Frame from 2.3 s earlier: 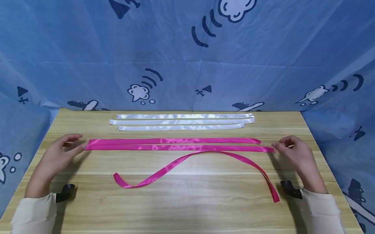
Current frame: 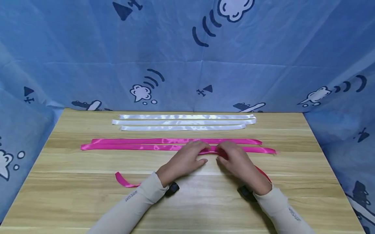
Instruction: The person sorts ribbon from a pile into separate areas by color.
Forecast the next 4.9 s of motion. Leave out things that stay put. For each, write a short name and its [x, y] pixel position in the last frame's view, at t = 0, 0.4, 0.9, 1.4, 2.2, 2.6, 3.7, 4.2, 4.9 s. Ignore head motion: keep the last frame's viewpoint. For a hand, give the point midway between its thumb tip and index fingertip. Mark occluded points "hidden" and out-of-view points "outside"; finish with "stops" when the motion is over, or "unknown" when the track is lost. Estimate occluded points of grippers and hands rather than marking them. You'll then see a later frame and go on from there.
pink satin ribbon: [205, 153] [206, 157] [206, 159] [205, 162] [204, 163] [199, 162] [190, 156] [184, 155] [179, 153]
left hand: [215, 154] [218, 158] [217, 161] [216, 165] [205, 166] [191, 165] [134, 157] [107, 155] [88, 153]
right hand: [224, 154] [222, 158] [219, 161] [219, 167] [234, 164] [246, 159] [276, 156] [281, 156] [283, 156]

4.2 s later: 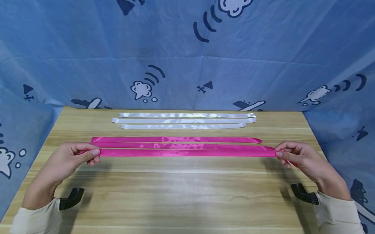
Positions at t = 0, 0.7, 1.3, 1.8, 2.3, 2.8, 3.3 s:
pink satin ribbon: [185, 153] [179, 151] stops
left hand: [107, 153] [87, 150] [86, 151] [93, 152] [97, 151] stops
right hand: [281, 154] [283, 154] [276, 152] [271, 152] [270, 155] stops

